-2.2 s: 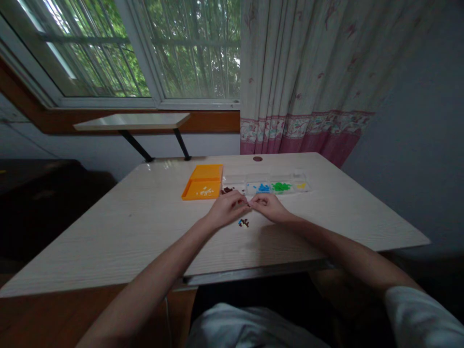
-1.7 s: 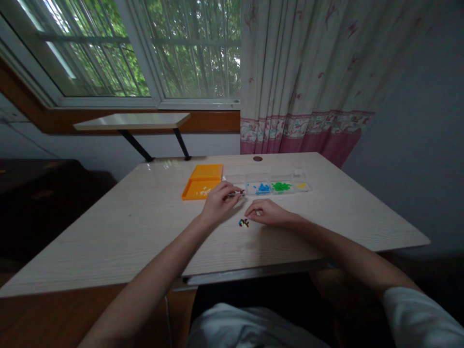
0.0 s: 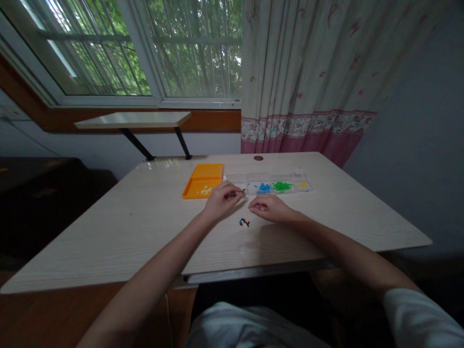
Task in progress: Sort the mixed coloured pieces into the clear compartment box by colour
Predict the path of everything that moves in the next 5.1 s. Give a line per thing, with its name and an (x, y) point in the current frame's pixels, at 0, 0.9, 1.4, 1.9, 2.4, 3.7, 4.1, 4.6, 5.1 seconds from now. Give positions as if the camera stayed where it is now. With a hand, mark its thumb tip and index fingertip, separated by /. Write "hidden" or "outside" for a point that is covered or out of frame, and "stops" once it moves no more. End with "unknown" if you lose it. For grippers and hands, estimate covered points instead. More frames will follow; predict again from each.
small brown piece: hidden (249, 212) (249, 201) (245, 193) hidden hidden hidden hidden hidden
left hand: (243, 196)/(242, 195) (233, 187)/(233, 184) (247, 202)/(248, 201) (244, 198)/(244, 198) (232, 203)/(234, 206) (241, 188)/(238, 190) (230, 188)/(229, 188) (236, 195)/(237, 196) (245, 209)/(246, 208)
right hand: (252, 210)/(249, 209) (251, 213)/(250, 212) (252, 202)/(250, 201) (250, 207)/(250, 206) (253, 209)/(252, 209) (251, 222)/(248, 222) (250, 220)/(248, 218) (252, 217)/(248, 218) (252, 207)/(251, 206)

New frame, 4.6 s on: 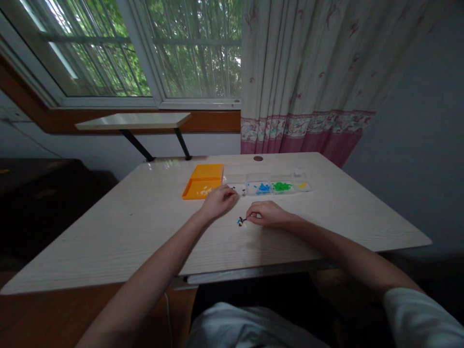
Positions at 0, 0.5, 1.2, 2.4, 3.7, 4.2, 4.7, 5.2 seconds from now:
small white piece: hidden hidden hidden hidden hidden (248, 220) (248, 205) (247, 200)
left hand: (235, 196)/(237, 197) (244, 209)/(246, 209) (237, 190)/(237, 190) (242, 204)/(244, 203) (237, 190)/(237, 190) (230, 186)/(229, 187) (245, 204)/(246, 204) (244, 201)/(244, 202)
right hand: (251, 218)/(247, 218) (252, 208)/(250, 207) (249, 220)/(241, 219) (250, 206)/(249, 206) (248, 223)/(244, 224) (250, 220)/(247, 222) (251, 207)/(251, 205) (251, 203)/(251, 201)

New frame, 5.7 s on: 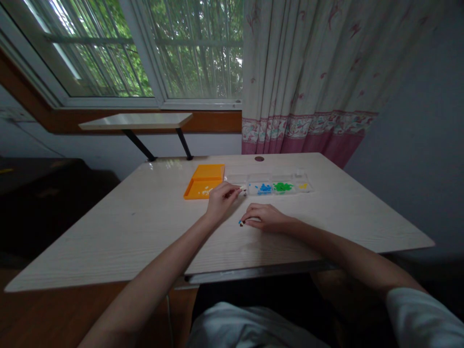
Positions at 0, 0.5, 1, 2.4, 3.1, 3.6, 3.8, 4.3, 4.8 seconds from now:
small brown piece: hidden (247, 221) (249, 219) (245, 193) (239, 185) hidden hidden hidden hidden
small white piece: hidden hidden hidden hidden hidden hidden hidden (242, 222) (250, 200)
left hand: (239, 191)/(240, 191) (215, 184)/(214, 184) (202, 190)/(198, 190) (242, 196)/(243, 195) (237, 188)/(238, 187) (230, 188)/(229, 188) (228, 187)/(227, 187) (236, 192)/(236, 194) (243, 199)/(244, 197)
right hand: (248, 223)/(242, 223) (251, 221)/(248, 221) (252, 220)/(249, 220) (250, 206)/(248, 208) (248, 224)/(244, 223) (248, 224)/(244, 222) (248, 224)/(244, 223) (248, 224)/(243, 223) (251, 202)/(250, 204)

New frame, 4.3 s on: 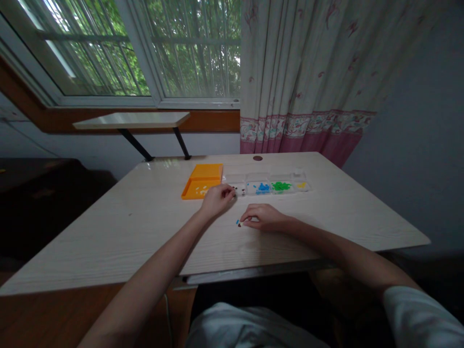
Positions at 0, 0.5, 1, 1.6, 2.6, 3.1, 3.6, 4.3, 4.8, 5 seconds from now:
small blue piece: (237, 222) (237, 222) (237, 222) (237, 222) (237, 222) (237, 222) (237, 222) (242, 224) (243, 221) (245, 216)
small brown piece: (239, 226) (239, 226) (239, 226) (240, 226) (245, 225) (247, 204) (247, 203) (234, 185) hidden hidden
small white piece: (240, 222) (247, 200) (247, 200) (235, 187) hidden hidden hidden hidden hidden hidden
left hand: (234, 192)/(234, 193) (241, 199)/(241, 197) (246, 202)/(246, 199) (235, 190)/(234, 188) (192, 182)/(191, 182) (239, 202)/(241, 201) (243, 206)/(245, 204) (232, 187)/(232, 186) (226, 183)/(224, 181) (228, 185)/(227, 185)
right hand: (246, 224)/(241, 223) (249, 202)/(248, 204) (248, 199)/(247, 203) (245, 228)/(240, 228) (250, 225)/(244, 225) (250, 206)/(250, 205) (249, 205)/(249, 204) (245, 223)/(242, 224) (247, 221)/(244, 222) (248, 215)/(247, 215)

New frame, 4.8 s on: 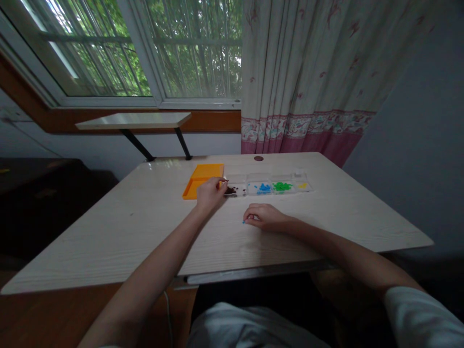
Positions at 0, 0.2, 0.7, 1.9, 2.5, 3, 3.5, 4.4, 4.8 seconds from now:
orange hinged plastic case: (201, 178) (201, 178) (201, 178) (201, 178) (202, 180) (193, 182) (191, 199) (233, 214) (238, 217)
small blue piece: (244, 221) (246, 216) (249, 205) (269, 180) hidden hidden hidden hidden hidden
left hand: (226, 183)/(224, 181) (229, 185)/(228, 185) (246, 206)/(247, 206) (240, 199)/(240, 200) (194, 172)/(190, 172) (186, 177)/(184, 175) (183, 195)/(180, 187) (211, 207)/(214, 207) (221, 239)/(227, 233)
right hand: (248, 221)/(245, 222) (249, 215)/(247, 215) (251, 206)/(250, 204) (272, 182)/(269, 180) (265, 188)/(262, 187) (257, 192)/(253, 192) (218, 189)/(218, 182) (265, 209)/(257, 209) (258, 232)/(255, 228)

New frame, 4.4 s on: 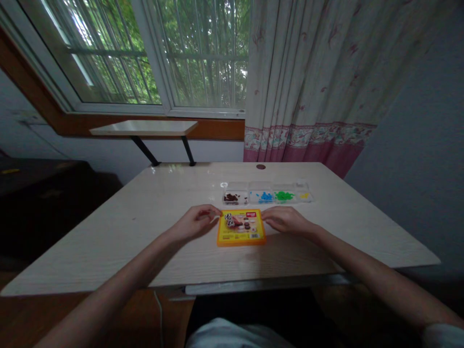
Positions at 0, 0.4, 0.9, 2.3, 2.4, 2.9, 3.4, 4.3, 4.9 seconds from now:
orange hinged plastic case: (241, 227) (246, 230) (302, 229) (321, 175) (319, 176) (331, 173) stops
clear box of brown pieces: (235, 195) (235, 195) (235, 195) (239, 193) (239, 196) (238, 210) (250, 224) (309, 226) (333, 187)
left hand: (218, 217)/(220, 217) (227, 250)/(232, 243) (241, 244)/(246, 235) (235, 202)/(222, 177) (234, 204)/(222, 180) (233, 222)/(226, 201) (247, 247)/(243, 214) (244, 215)/(247, 206) (258, 206)/(243, 179)
right hand: (269, 220)/(261, 221) (262, 244)/(259, 239) (313, 246)/(302, 236) (326, 173)/(322, 169) (319, 165)/(315, 162) (244, 193)/(238, 187) (267, 228)/(257, 224) (324, 232)/(313, 227) (343, 192)/(335, 187)

